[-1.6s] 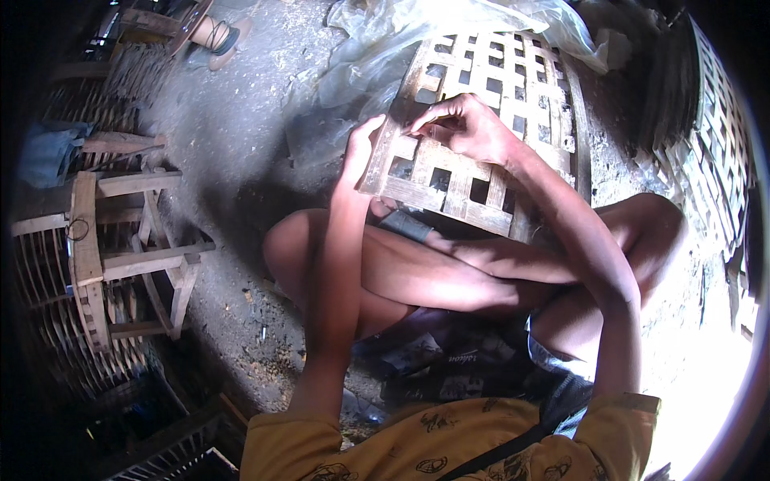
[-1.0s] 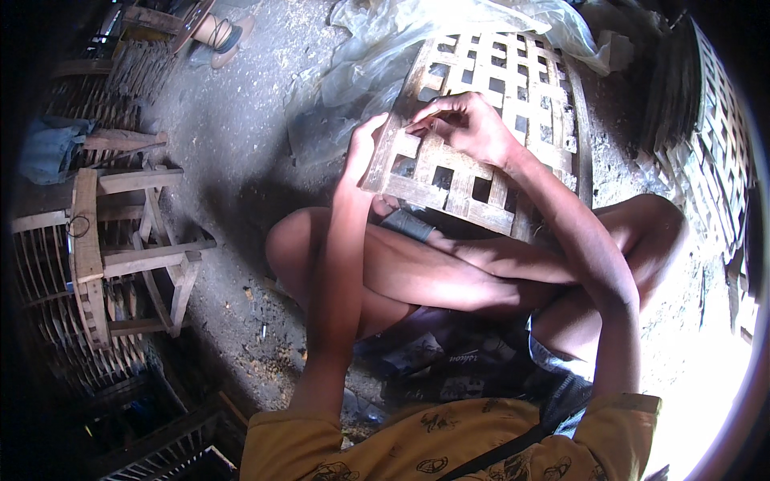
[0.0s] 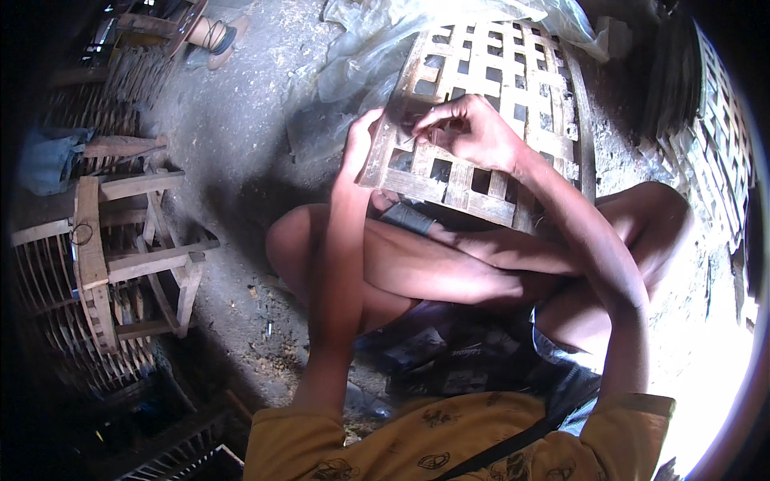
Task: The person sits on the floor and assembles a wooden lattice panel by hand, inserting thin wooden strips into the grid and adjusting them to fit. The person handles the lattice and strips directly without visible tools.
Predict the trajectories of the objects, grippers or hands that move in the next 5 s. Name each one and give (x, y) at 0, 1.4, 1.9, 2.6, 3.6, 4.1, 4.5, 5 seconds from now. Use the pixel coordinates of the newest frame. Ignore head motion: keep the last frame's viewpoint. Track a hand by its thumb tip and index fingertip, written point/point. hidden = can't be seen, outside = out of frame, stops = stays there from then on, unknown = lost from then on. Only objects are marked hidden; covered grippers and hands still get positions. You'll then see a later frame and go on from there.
woven wooden lattice panel: (496, 94) (492, 105) (491, 110) (489, 106) (492, 99) (492, 89) (492, 116) (482, 115)
thin wooden strip: (433, 120) (406, 151) (407, 154) (402, 164) (405, 156) (439, 104) (450, 79) (441, 76)
left hand: (380, 106)/(403, 109) (373, 106)/(397, 114) (378, 105)/(404, 117) (379, 104)/(404, 115) (379, 104)/(407, 116) (393, 101)/(414, 109) (399, 101)/(425, 106) (392, 110)/(420, 111)
right hand: (428, 135)/(412, 131) (418, 145)/(399, 144) (416, 157)/(396, 153) (416, 167)/(395, 163) (426, 165)/(399, 163) (443, 114)/(431, 108) (462, 102)/(436, 89) (448, 95)/(427, 83)

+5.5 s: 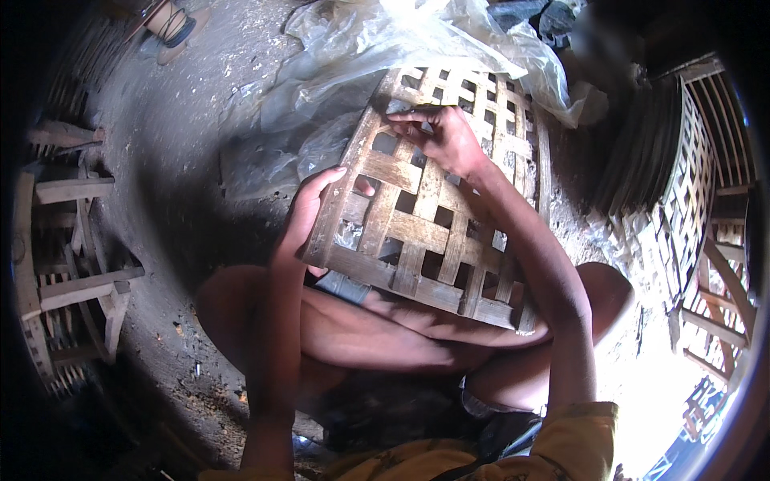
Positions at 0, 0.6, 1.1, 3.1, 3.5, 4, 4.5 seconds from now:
thin wooden strip: (403, 114) (390, 130) (383, 136) (367, 148) (373, 139) (391, 115) hidden
left hand: (339, 167)/(367, 181) (337, 173)/(354, 187) (334, 174)/(353, 192) (330, 179)/(350, 204) (333, 176)/(352, 196) (336, 177)/(353, 191) (349, 172)/(367, 193)
right hand: (406, 134)/(391, 119) (392, 135)/(383, 126) (402, 135)/(388, 132) (381, 145)/(372, 139) (396, 147)/(382, 128) (411, 129)/(399, 112) (408, 115)/(404, 113)

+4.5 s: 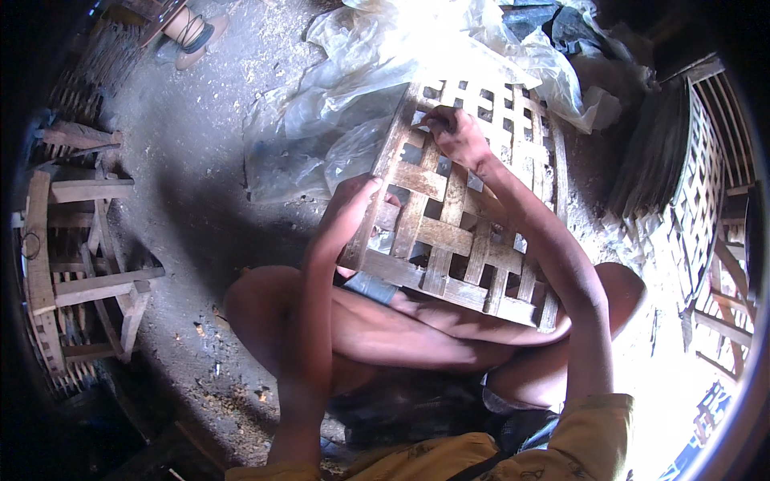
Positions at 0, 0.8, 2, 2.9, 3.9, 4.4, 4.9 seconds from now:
woven wooden lattice panel: (467, 186) (466, 186) (465, 184) (451, 88) (445, 142) (462, 150) (470, 158)
thin wooden strip: hidden hidden hidden (611, 169) (539, 133) (476, 112) (507, 111)
left hand: (376, 177)/(393, 198) (381, 175)/(398, 191) (381, 173)/(400, 174) (432, 116)/(439, 106) (387, 127)/(385, 128) (413, 150)/(437, 100) (423, 176)/(440, 112)
right hand: (430, 123)/(425, 121) (434, 114)/(430, 114) (437, 111)/(437, 108) (607, 173)/(600, 169) (527, 140)/(535, 134) (480, 100)/(447, 110) (465, 92)/(455, 118)

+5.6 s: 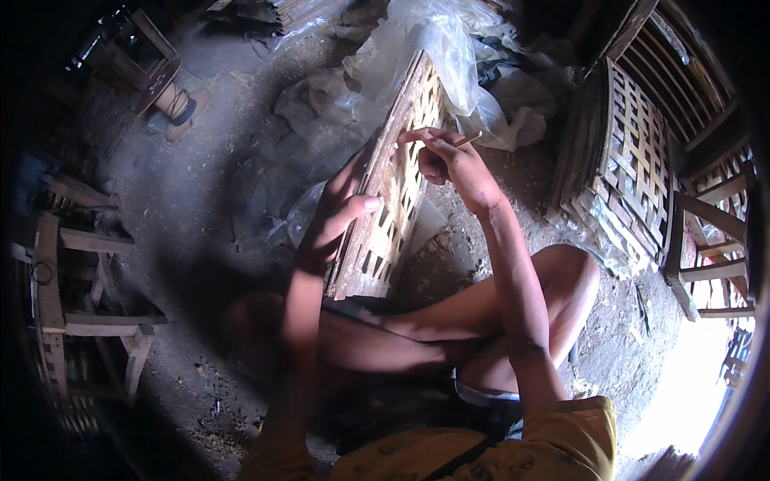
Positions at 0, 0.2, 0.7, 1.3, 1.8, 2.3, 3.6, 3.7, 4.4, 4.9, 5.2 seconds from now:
woven wooden lattice panel: (391, 180) (392, 179) (390, 181) (398, 202) (410, 207) (412, 206) (445, 183) (450, 181) (432, 182) (425, 184) (441, 182)
thin wooden strip: (464, 139) (455, 141) (452, 154) (464, 140) (472, 148) (506, 145) (550, 19) (556, 32) (506, 94) (492, 97) (506, 92)
clear plastic sheet: (427, 60) (427, 60) (427, 60) (427, 60) (427, 60) (427, 60) (479, 42) (483, 44) (472, 56) stops
left hand: (372, 202)/(385, 139) (373, 198)/(383, 140) (367, 213)/(378, 141) (340, 247)/(368, 170) (357, 261)/(390, 173) (356, 261)/(395, 175) (359, 256)/(405, 179) (362, 247)/(408, 180) (333, 238)/(366, 171) (335, 247)/(374, 175) (349, 244)/(392, 172)
right hand: (426, 132)/(402, 142) (416, 141)/(396, 151) (421, 137)/(416, 157) (427, 127)/(412, 137) (437, 129)/(429, 142) (489, 119)/(471, 119) (536, 24)/(525, 14) (543, 38)/(533, 27) (493, 96)/(492, 84) (467, 101)/(460, 96) (493, 96)/(489, 89)

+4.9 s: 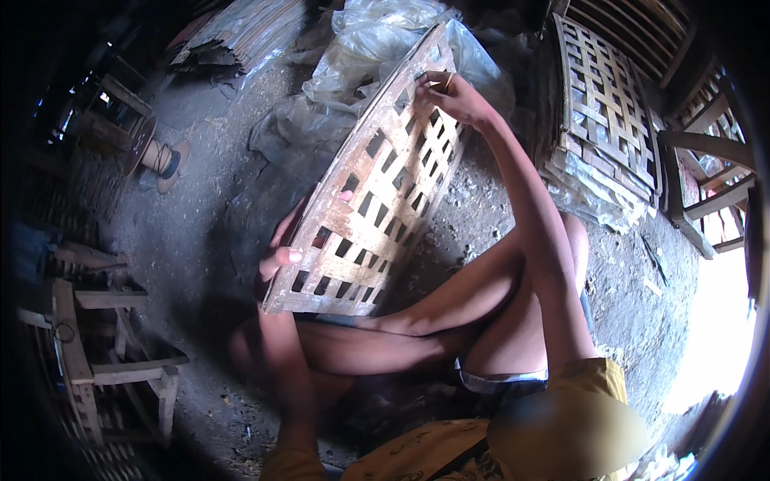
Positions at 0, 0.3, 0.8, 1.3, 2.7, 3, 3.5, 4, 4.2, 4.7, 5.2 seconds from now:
woven wooden lattice panel: (375, 183) (386, 177) (394, 180) (383, 185) (390, 185) (382, 187) (368, 203) (372, 196) (375, 193) (381, 195) (378, 204)
thin wooden strip: (438, 82) (450, 73) (445, 102) (419, 103) (435, 109) (427, 114) (409, 150) (385, 176) (392, 169) (374, 144) (461, 112)
left hand: (298, 258)/(331, 186) (306, 252)/(345, 179) (319, 248)/(355, 181) (308, 259)/(354, 185) (303, 245)/(346, 188) (302, 245)/(347, 189) (293, 236)/(346, 193) (299, 224)/(337, 207) (305, 222)/(342, 205) (312, 216)/(340, 206) (342, 239)/(371, 202)
right hand: (413, 93)/(408, 89) (437, 81)/(434, 75) (439, 108)/(423, 98) (414, 118)/(429, 115) (415, 125)/(404, 123) (392, 135)/(391, 134) (401, 177)/(407, 164) (354, 183)/(353, 186) (359, 180)/(357, 182) (391, 161)/(389, 145) (437, 144)/(421, 137)

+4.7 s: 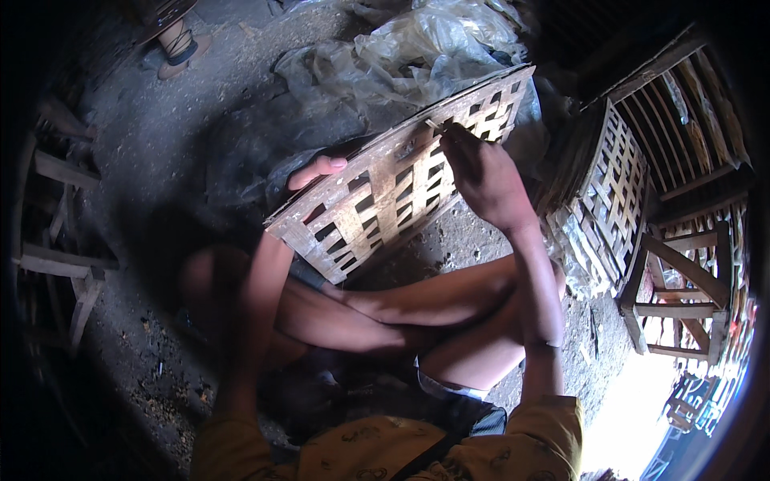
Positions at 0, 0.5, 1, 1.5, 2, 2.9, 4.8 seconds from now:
woven wooden lattice panel: (407, 174) (424, 182) (444, 189) (455, 200) (453, 191) (453, 196) (455, 206)
thin wooden strip: (436, 126) (536, 144) hidden hidden hidden hidden (506, 230)
left hand: (332, 163)/(358, 167) (377, 199)/(411, 177) (385, 221)/(420, 188) (381, 248)/(394, 198) (386, 242)/(420, 199) (385, 237)/(413, 196) (396, 256)/(418, 233)
right hand: (446, 150)/(446, 135) (500, 158)/(490, 144) (507, 184)/(501, 164) (507, 177)/(492, 160) (500, 179)/(486, 170) (481, 188)/(470, 178) (494, 189)/(488, 184)

